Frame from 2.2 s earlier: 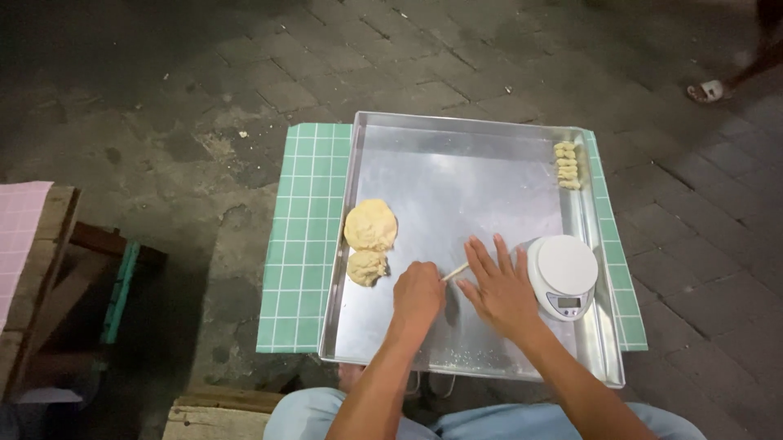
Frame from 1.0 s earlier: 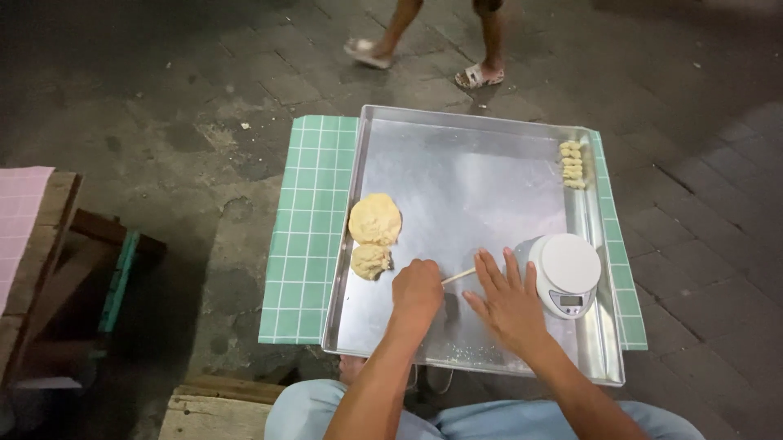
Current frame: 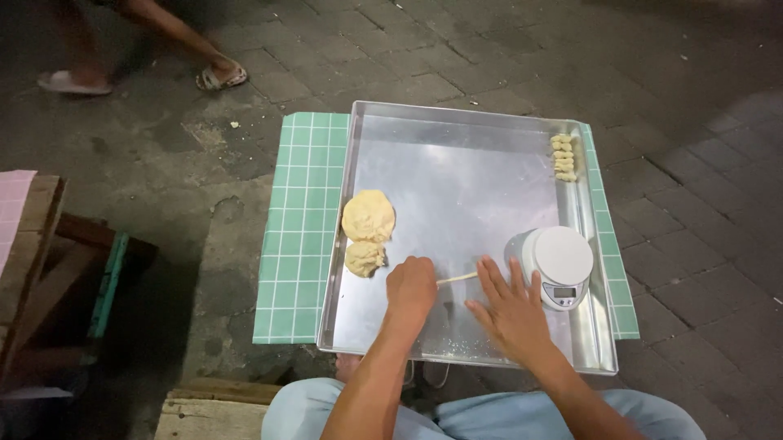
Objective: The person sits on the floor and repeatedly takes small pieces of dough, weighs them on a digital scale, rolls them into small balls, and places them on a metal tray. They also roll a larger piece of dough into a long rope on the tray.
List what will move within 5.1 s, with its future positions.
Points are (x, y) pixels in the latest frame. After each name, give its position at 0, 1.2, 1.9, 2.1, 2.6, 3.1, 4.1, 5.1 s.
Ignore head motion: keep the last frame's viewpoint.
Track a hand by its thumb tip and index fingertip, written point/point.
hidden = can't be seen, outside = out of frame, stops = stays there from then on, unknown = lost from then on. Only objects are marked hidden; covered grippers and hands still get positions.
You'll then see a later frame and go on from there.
thin dough rope: (461, 277) (473, 264) (475, 267) (472, 264) (471, 260) (471, 256) (461, 262) (466, 260)
left hand: (426, 285)/(425, 285) (445, 272)/(438, 267) (466, 273)/(460, 278) (466, 274)/(459, 278) (458, 273)/(454, 276) (457, 271)/(452, 273) (447, 274)/(446, 277) (448, 267)/(447, 265)
right hand: (466, 299)/(477, 264) (502, 269)/(489, 247) (484, 293)/(479, 259) (477, 278)/(475, 245) (470, 269)/(472, 234) (469, 267)/(475, 233) (464, 278)/(463, 244) (472, 273)/(472, 238)

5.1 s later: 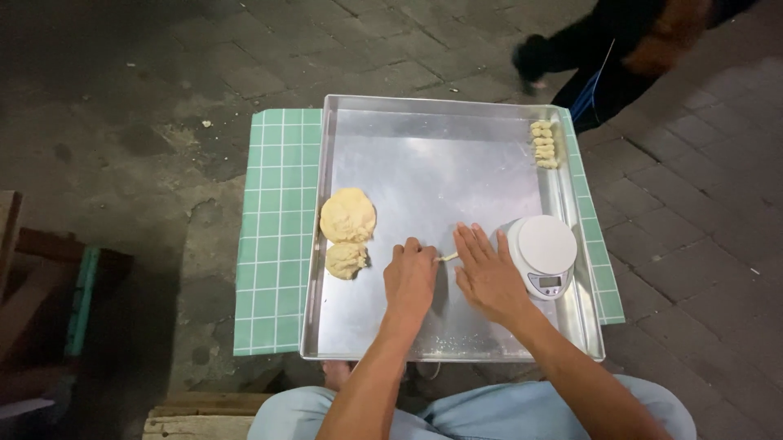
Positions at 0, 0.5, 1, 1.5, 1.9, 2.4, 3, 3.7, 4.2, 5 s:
thin dough rope: (450, 257) (454, 256) (463, 254) (468, 253) (496, 254) (489, 271) (494, 280) (485, 267) (487, 263) (489, 260)
left hand: (432, 265)/(431, 262) (427, 268)/(425, 270) (428, 262)/(428, 246) (216, 221)/(120, 221) (267, 209)/(268, 197) (488, 285)/(485, 255) (272, 207)/(283, 202) (481, 275)/(477, 248) (483, 268)/(494, 272) (488, 263)/(500, 273)
right hand: (457, 269)/(456, 233) (472, 269)/(463, 232) (486, 256)/(479, 228) (486, 260)/(482, 247) (493, 263)/(488, 252) (493, 272)/(486, 274) (488, 269)/(490, 277) (484, 270)/(483, 266) (493, 257)/(484, 261) (493, 253)/(489, 256)

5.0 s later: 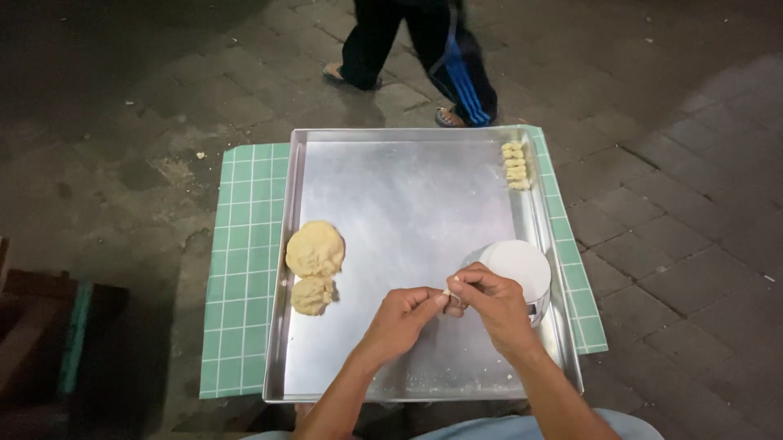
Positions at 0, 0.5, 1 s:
thin dough rope: (448, 292) (441, 289) (425, 288)
left hand: (444, 297)/(459, 306) (440, 302)/(438, 300) (387, 299)/(391, 285)

